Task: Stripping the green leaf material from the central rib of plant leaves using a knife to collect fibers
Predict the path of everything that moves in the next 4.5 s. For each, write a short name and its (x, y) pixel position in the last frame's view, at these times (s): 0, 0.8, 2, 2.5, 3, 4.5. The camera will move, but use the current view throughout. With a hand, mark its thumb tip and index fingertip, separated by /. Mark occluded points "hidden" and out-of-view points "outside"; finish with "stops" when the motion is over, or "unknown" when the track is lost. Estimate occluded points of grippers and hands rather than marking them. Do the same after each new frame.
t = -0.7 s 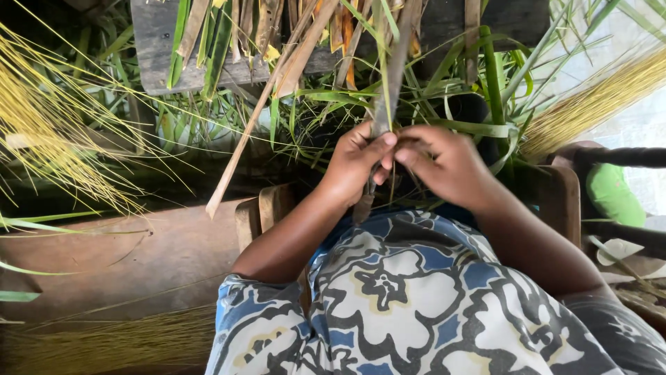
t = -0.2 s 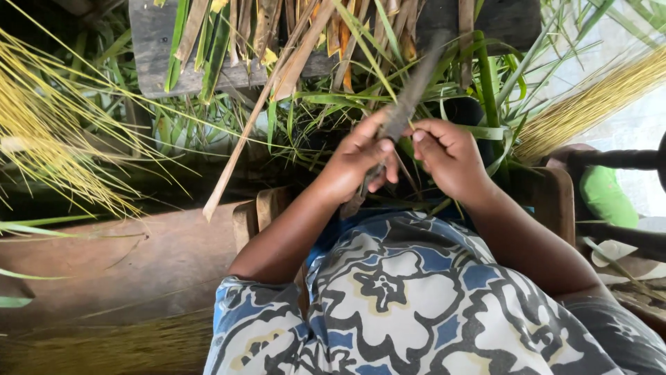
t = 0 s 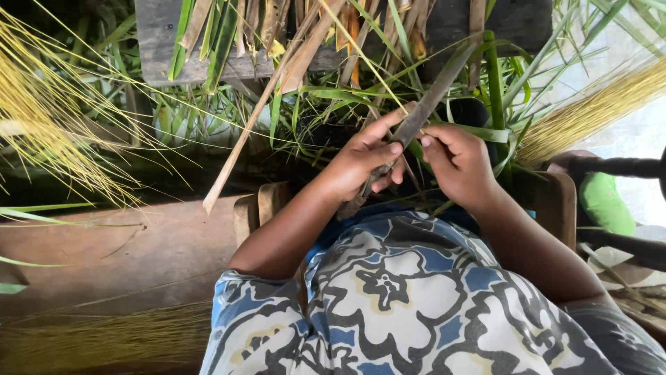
long metal knife: (410, 127) (376, 104) (350, 100) (343, 94) (321, 92) (402, 133)
thin yellow-green leaf rib: (371, 68) (388, 108) (392, 103) (387, 96) (378, 103) (490, 163)
left hand: (399, 147)/(408, 106) (371, 126)/(375, 86) (349, 110)/(349, 83) (343, 108)/(339, 83) (324, 100)/(315, 85) (394, 151)/(405, 115)
right hand: (425, 137)/(416, 135) (475, 200)/(465, 197) unknown

